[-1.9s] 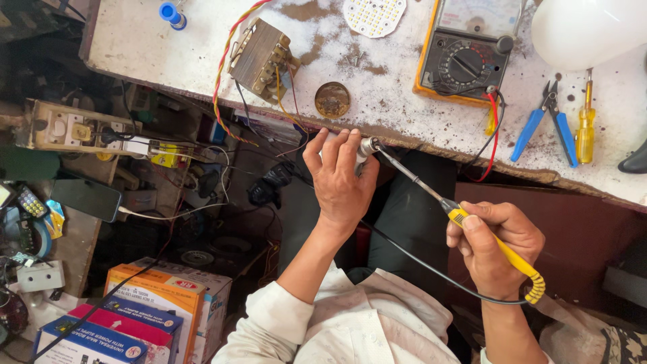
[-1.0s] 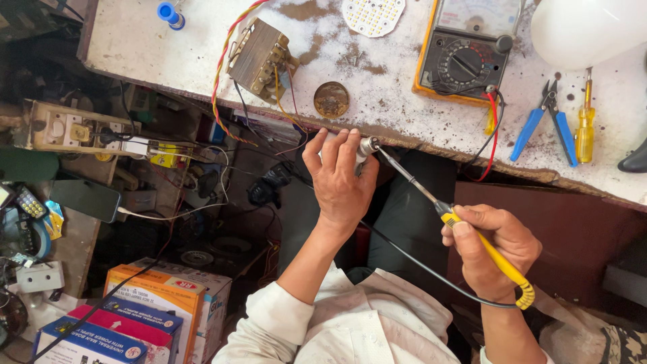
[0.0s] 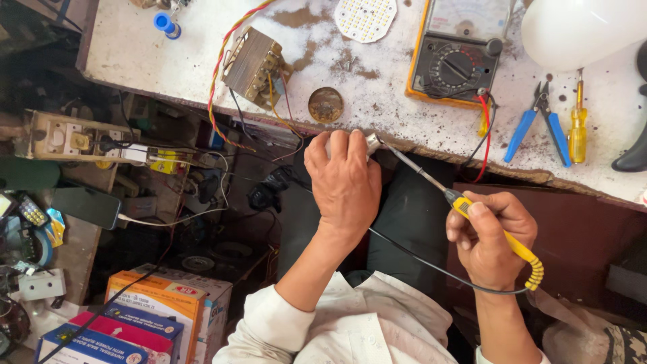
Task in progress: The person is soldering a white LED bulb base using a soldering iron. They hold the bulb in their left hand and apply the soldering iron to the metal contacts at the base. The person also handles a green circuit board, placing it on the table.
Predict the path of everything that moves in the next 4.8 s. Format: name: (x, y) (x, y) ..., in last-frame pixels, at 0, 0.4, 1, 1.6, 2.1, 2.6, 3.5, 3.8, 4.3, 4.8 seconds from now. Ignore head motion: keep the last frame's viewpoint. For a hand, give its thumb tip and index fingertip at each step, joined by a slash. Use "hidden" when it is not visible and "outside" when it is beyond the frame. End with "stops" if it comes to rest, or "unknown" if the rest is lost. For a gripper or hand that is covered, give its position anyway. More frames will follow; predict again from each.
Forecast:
white LED bulb base: (368, 147) (375, 140) (371, 146) (362, 155) stops
yellow soldering iron: (462, 204) (467, 197) (460, 189) (473, 201) (455, 218) stops
right hand: (480, 205)/(470, 203) (484, 196)/(474, 194) (479, 194)/(466, 185) (495, 206)/(481, 201) (467, 222)/(466, 214) stops

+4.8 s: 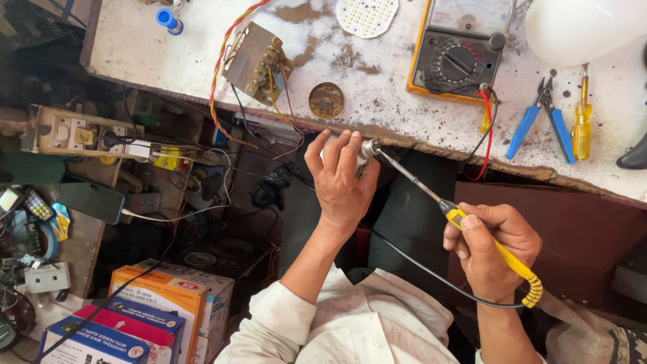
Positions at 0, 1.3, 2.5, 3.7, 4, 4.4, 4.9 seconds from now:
white LED bulb base: (361, 156) (359, 157) (378, 213) (364, 211) stops
yellow soldering iron: (455, 215) (460, 181) (408, 233) (393, 213) (392, 213) (400, 209) (393, 217)
left hand: (367, 157)/(357, 133) (364, 157)/(355, 134) (372, 211)/(366, 186) (354, 185)/(348, 179) (337, 230)/(350, 194) (351, 226)/(357, 186) (345, 225)/(354, 188)
right hand: (468, 217)/(466, 213) (475, 187)/(462, 178) (382, 241)/(391, 242) (368, 234)/(380, 225) (366, 228)/(380, 224) (379, 220)/(387, 218) (380, 230)/(383, 228)

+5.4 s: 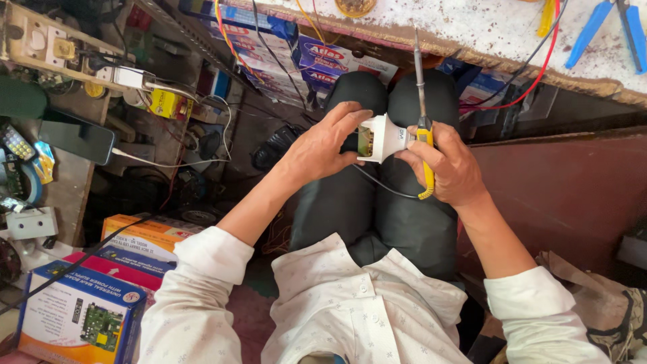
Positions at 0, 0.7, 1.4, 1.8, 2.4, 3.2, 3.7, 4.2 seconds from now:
white LED bulb base: (383, 139) (386, 139) (383, 141) (374, 131) (378, 131) (374, 131) (367, 116) (366, 131)
yellow soldering iron: (425, 133) (508, 186) (485, 210) (473, 214) (474, 216) (477, 222) (475, 224) (469, 225)
left hand: (356, 161)/(371, 111) (364, 161)/(368, 123) (360, 160)/(376, 113) (367, 164)/(369, 105) (374, 162)/(369, 109) (356, 157)/(360, 115) (357, 139)/(350, 97) (364, 145)/(361, 109)
right hand: (400, 155)/(414, 143) (524, 223)/(520, 186) (506, 224)/(490, 208) (490, 231)/(478, 212) (489, 236)/(482, 211) (494, 243)/(484, 220) (492, 247)/(482, 221) (486, 247)/(478, 218)

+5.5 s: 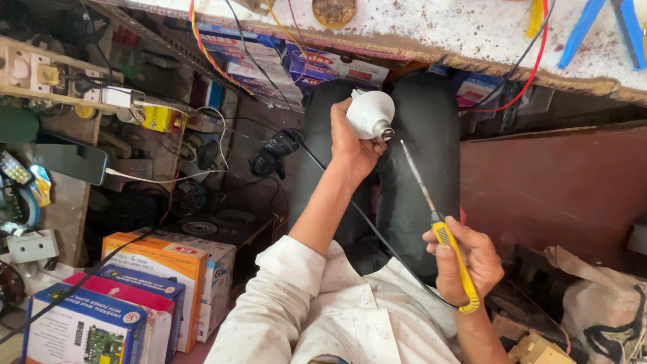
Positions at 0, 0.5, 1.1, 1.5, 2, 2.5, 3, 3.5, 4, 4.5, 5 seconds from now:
yellow soldering iron: (441, 230) (426, 217) (422, 217) (421, 219) (421, 220) (420, 220) (422, 220) (422, 219) (421, 216) (424, 217) (418, 218)
right hand: (444, 244)/(452, 224) (428, 230)/(434, 211) (423, 230)/(431, 214) stops

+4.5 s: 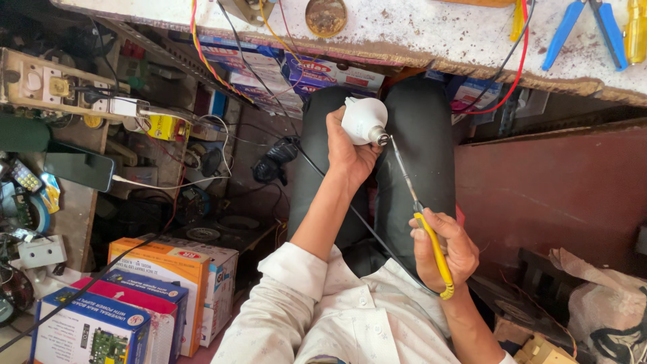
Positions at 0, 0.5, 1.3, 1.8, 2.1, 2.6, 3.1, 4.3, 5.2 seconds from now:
yellow soldering iron: (421, 216) (415, 218) (417, 219) (415, 218) (413, 219) (412, 220) (413, 215) (450, 201) (420, 205)
left hand: (341, 106)/(366, 105) (340, 106)/(366, 105) (342, 107)/(366, 105) (340, 107)/(365, 106) (340, 108)/(366, 106) (340, 107)/(365, 106) (339, 109)/(364, 106) (324, 96)/(359, 97) (326, 96)/(360, 98)
right hand: (421, 228)/(427, 214) (418, 231)/(423, 215) (419, 231)/(425, 215) (418, 229)/(423, 214) (415, 230)/(422, 216) (414, 231)/(419, 216) (415, 228)/(421, 214) (462, 213)/(461, 196) (423, 215)/(426, 201)

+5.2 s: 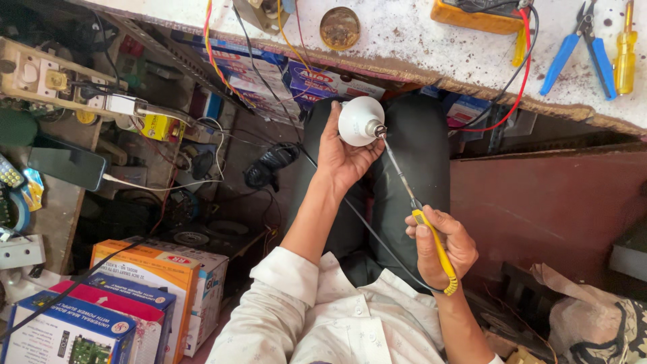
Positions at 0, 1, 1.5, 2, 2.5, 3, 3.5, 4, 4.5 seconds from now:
yellow soldering iron: (421, 215) (427, 213) (433, 214) (438, 205) (420, 217) (423, 212) (422, 217) (431, 212) (435, 208)
right hand: (423, 225)/(426, 211) (435, 222)/(434, 209) (438, 220)/(438, 209) (442, 217)/(448, 203) (424, 227)/(427, 213) (428, 221)/(431, 208) (428, 228)/(429, 214) (439, 219)/(436, 208) (441, 218)/(442, 207)

